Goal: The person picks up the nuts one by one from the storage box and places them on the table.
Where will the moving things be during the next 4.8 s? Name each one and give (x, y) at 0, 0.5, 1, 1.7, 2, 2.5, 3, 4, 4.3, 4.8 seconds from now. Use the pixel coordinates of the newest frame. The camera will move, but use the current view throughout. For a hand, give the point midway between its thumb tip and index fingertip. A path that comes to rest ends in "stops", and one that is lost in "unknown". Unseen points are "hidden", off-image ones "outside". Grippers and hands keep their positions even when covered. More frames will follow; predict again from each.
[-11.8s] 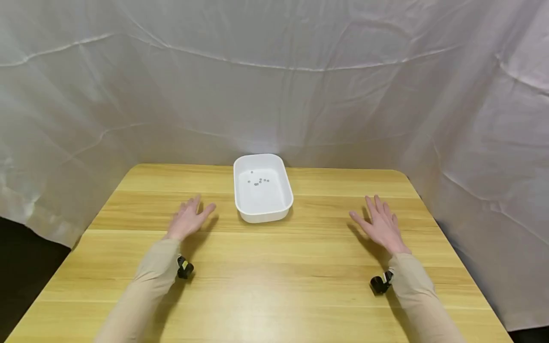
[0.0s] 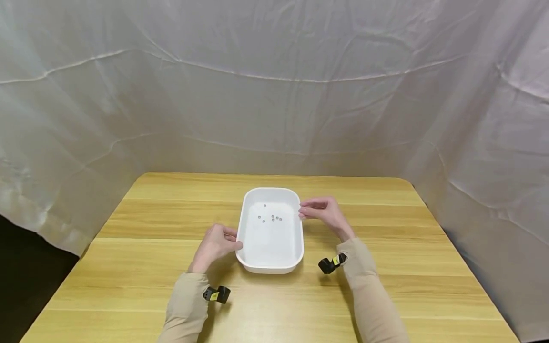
right hand: (302, 209) (312, 215) (313, 222) (312, 223) (312, 226) (313, 227) (313, 226) (313, 226) (316, 224) (320, 218)

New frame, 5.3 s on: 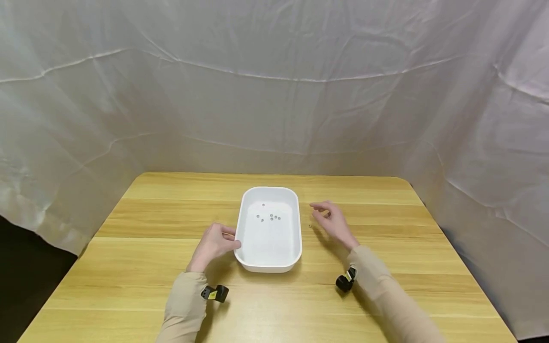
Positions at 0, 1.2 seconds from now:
right hand: (313, 210) (286, 202)

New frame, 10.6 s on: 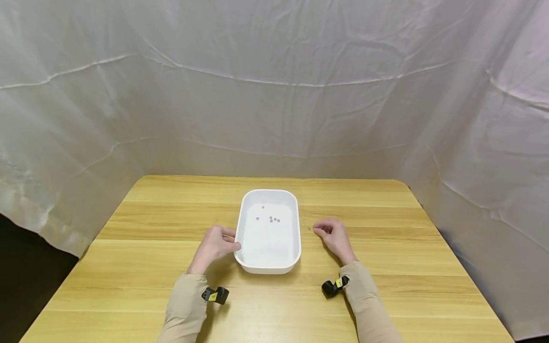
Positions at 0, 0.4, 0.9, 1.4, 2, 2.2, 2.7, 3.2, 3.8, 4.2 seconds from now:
right hand: (315, 229) (316, 230) (315, 229) (315, 229) (321, 220) (321, 220) (323, 218) (320, 211) (306, 206) (297, 208)

